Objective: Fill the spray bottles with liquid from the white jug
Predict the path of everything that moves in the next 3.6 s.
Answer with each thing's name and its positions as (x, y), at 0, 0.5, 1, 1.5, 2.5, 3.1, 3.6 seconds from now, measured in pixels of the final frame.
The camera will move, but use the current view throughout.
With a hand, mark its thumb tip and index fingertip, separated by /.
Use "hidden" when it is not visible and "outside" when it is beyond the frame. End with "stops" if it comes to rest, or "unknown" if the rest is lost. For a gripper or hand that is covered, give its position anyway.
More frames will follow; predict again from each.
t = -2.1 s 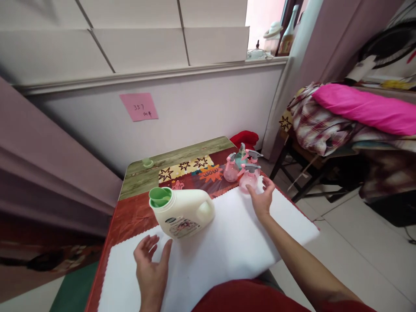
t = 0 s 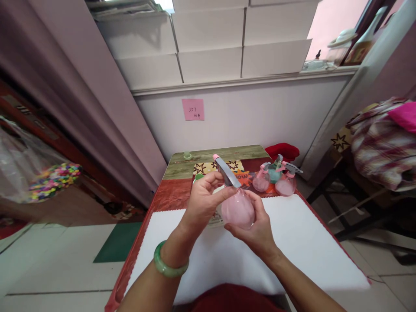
pink translucent spray bottle: (237, 209) (239, 208) (241, 205) (233, 187) (228, 180) stops
pink and grey spray head with tube: (226, 173) (232, 170) (139, 155) (112, 196) (125, 203) stops
left hand: (239, 188)/(234, 182) (237, 183)/(242, 177) (139, 156)/(152, 152) (113, 199)/(123, 192) (127, 205)/(137, 200) stops
right hand: (226, 222)/(243, 192) (228, 222)/(245, 191) (232, 219)/(244, 190) (232, 200)/(233, 173) (233, 191)/(224, 166) (234, 189)/(223, 163) (232, 189)/(223, 163)

